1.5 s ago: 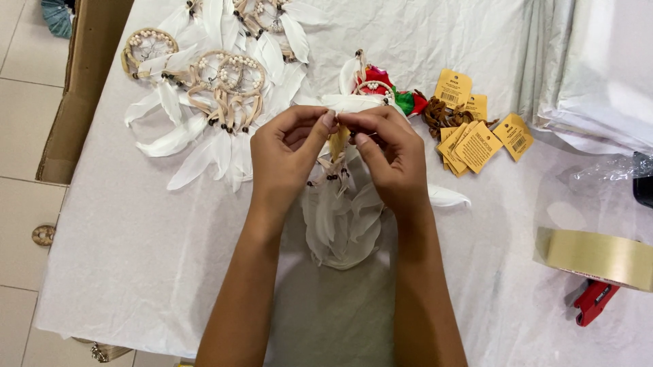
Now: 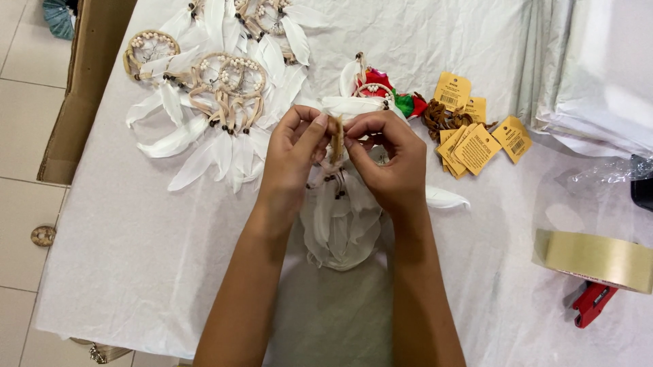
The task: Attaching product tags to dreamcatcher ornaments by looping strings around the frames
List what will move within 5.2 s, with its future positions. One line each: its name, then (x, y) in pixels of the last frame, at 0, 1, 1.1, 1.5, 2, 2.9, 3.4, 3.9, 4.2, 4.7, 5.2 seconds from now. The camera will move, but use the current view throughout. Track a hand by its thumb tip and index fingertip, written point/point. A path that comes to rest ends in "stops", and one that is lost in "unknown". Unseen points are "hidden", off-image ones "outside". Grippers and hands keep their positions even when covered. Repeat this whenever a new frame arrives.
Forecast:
white-feathered dreamcatcher with brown cord: (337, 180) (339, 180) (339, 180) (339, 181) (337, 182) (345, 177) (345, 182) (343, 188) (343, 190) (340, 187) (338, 210)
yellow product tag: (337, 140) (345, 138) (345, 137) (344, 136) (345, 140) (348, 139) (344, 145) (338, 152) (339, 157) (336, 167) (333, 177)
left hand: (322, 116)/(323, 120) (334, 134)/(345, 119) (333, 137)/(346, 121) (333, 143)/(345, 127) (345, 140)/(345, 122) (337, 119)/(324, 107) (320, 111)/(310, 103) (303, 104)/(291, 98) (289, 99)/(274, 96) (337, 124)/(318, 112) (289, 95)/(261, 99)
right hand: (346, 135)/(350, 135) (361, 123)/(365, 117) (359, 124)/(364, 120) (359, 129)/(369, 123) (359, 129)/(364, 121) (337, 141)/(345, 115) (335, 147)/(345, 121) (330, 158)/(332, 124) (331, 159)/(333, 134) (329, 146)/(329, 127) (316, 176)/(313, 156)

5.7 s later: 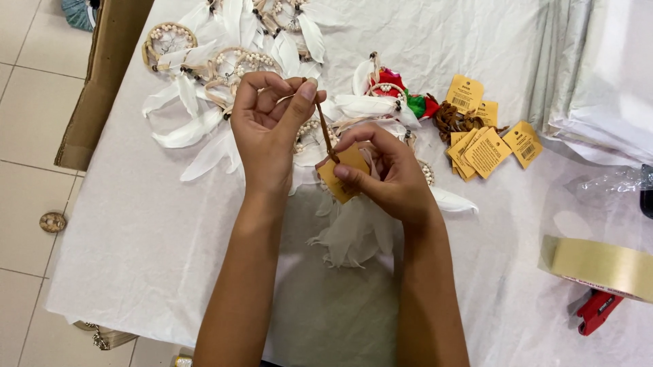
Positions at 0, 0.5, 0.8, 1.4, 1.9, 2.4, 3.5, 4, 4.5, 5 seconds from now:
white-feathered dreamcatcher with brown cord: (353, 208) (351, 209) (348, 202) (354, 191) (359, 178) (376, 169) (383, 163) (382, 169) (386, 175) (383, 178)
yellow product tag: (344, 172) (340, 171) (328, 163) (340, 152) (363, 123) (376, 127) (392, 117) (379, 128) (367, 139) (366, 145)
left hand: (310, 85)/(287, 88) (308, 87)/(285, 89) (307, 82)/(282, 86) (298, 75)/(302, 76) (354, 123)/(363, 111) (364, 138)/(373, 143) (351, 113)/(324, 83) (371, 144)/(398, 130) (397, 144)/(405, 132) (400, 144)/(400, 136)
right hand: (339, 168)/(340, 139) (332, 169)/(319, 140) (337, 169)/(330, 153) (346, 152)/(350, 119) (351, 152)/(370, 94) (416, 111)/(413, 97) (436, 112)/(443, 97) (399, 119)/(401, 104) (400, 118)/(415, 105) (397, 121)/(410, 109)

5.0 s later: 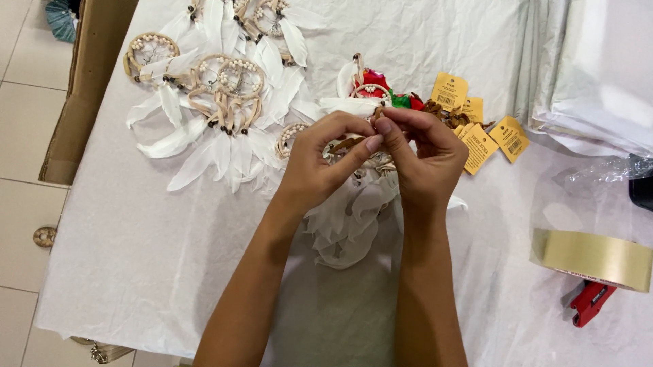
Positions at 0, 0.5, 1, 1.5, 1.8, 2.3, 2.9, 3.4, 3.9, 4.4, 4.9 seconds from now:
white-feathered dreamcatcher with brown cord: (365, 178) (368, 183) (363, 191) (364, 193) (362, 192) (360, 191) (351, 169) (350, 143) (353, 142) (351, 143) (377, 121)
yellow product tag: (347, 146) (369, 161) (364, 166) (364, 170) (361, 169) (359, 168) (355, 139) (343, 119) (344, 112) (347, 114) (396, 83)
left hand: (379, 144)/(380, 136) (371, 146)/(385, 137) (381, 148)/(381, 141) (384, 170)/(386, 150) (376, 171)/(379, 148) (372, 167)/(377, 145) (341, 121)/(351, 118) (322, 105)/(326, 96) (338, 125)/(328, 88) (346, 136)/(348, 114) (371, 180)/(369, 173)
right hand: (377, 120)/(389, 108) (389, 116)/(399, 106) (394, 113)/(405, 104) (419, 108)/(430, 96) (436, 118)/(437, 99) (433, 114)/(429, 94) (425, 113)/(435, 84) (369, 131)/(377, 115) (369, 137)/(373, 125) (361, 138)/(373, 127) (400, 121)/(410, 121)

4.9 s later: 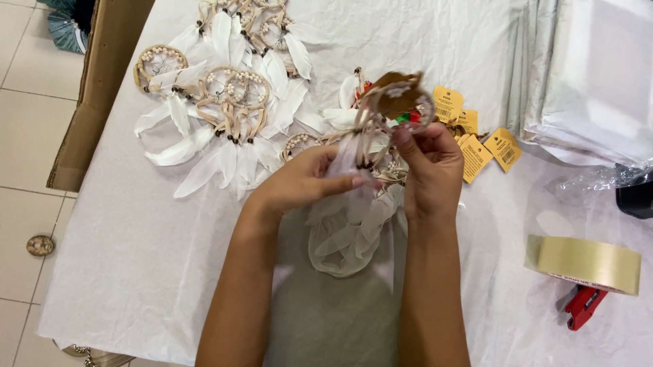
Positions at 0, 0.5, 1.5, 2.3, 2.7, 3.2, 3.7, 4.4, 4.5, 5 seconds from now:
white-feathered dreamcatcher with brown cord: (380, 131) (380, 128) (558, 150) (496, 302) outside (499, 312) (508, 312) (504, 315) stops
yellow product tag: (396, 95) (386, 105) (629, 124) (505, 292) outside (493, 297) (500, 303) stops
left hand: (374, 186)/(372, 180) (373, 163)/(362, 111) (332, 192)/(338, 164) (321, 170)/(333, 152) stops
right hand: (401, 131)/(410, 130) (396, 143)/(412, 138) (596, 198)/(596, 180) (536, 296)/(533, 290) outside (539, 304)/(535, 289) (487, 366)/(488, 361) outside outside outside

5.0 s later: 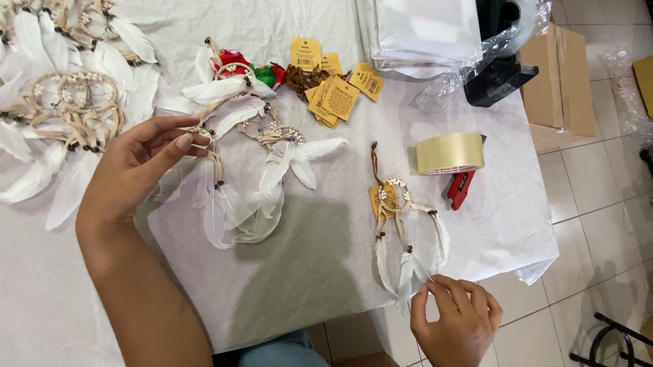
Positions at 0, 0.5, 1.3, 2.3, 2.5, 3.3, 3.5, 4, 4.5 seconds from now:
yellow product tag: (340, 98) (340, 98) (341, 97) (252, 126) (308, 107) (349, 97) stops
white-feathered dreamcatcher with beige hoop: (267, 139) (267, 139) (267, 139) (267, 139) (267, 139) (253, 132) (260, 139) (271, 133) (252, 123)
left hand: (187, 140)/(199, 123) (188, 141)/(200, 122) (134, 100)/(126, 108) (235, 120)/(235, 115) (205, 100)/(203, 96) (200, 106)/(201, 96) (252, 142)/(242, 105) (226, 117)/(218, 91) (229, 113)/(223, 99)
right hand: (429, 283)/(428, 285) (437, 288)/(430, 290) (329, 99)/(363, 95) (265, 113)/(264, 108) (319, 92)/(317, 92) (277, 112)/(281, 101) (265, 108)/(277, 93) (277, 83)/(295, 75) (262, 91)/(267, 85)

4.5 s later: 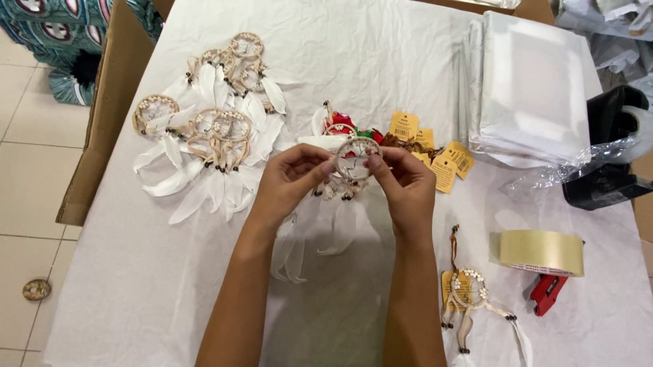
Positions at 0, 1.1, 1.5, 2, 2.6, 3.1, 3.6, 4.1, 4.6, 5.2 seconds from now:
white-feathered dreamcatcher with beige hoop: (352, 178) (385, 172) (345, 177) (316, 169) (287, 159) (278, 157) (322, 174) (295, 165) (292, 164) (313, 166)
left hand: (336, 167)/(333, 154) (321, 203)/(319, 207) (321, 168)/(334, 146) (305, 151)/(325, 143) (253, 132)/(282, 118) (241, 128)/(268, 113) (307, 148)/(328, 143) (263, 131)/(288, 115) (261, 131)/(286, 116) (285, 142)/(307, 118)
right hand: (369, 155)/(373, 150) (427, 144)/(426, 147) (349, 156)/(363, 156) (361, 153)/(353, 138) (339, 172)/(342, 158) (354, 183)/(362, 179) (356, 155)/(343, 157) (310, 212)/(320, 206) (322, 217)/(327, 206) (306, 220)/(320, 211)

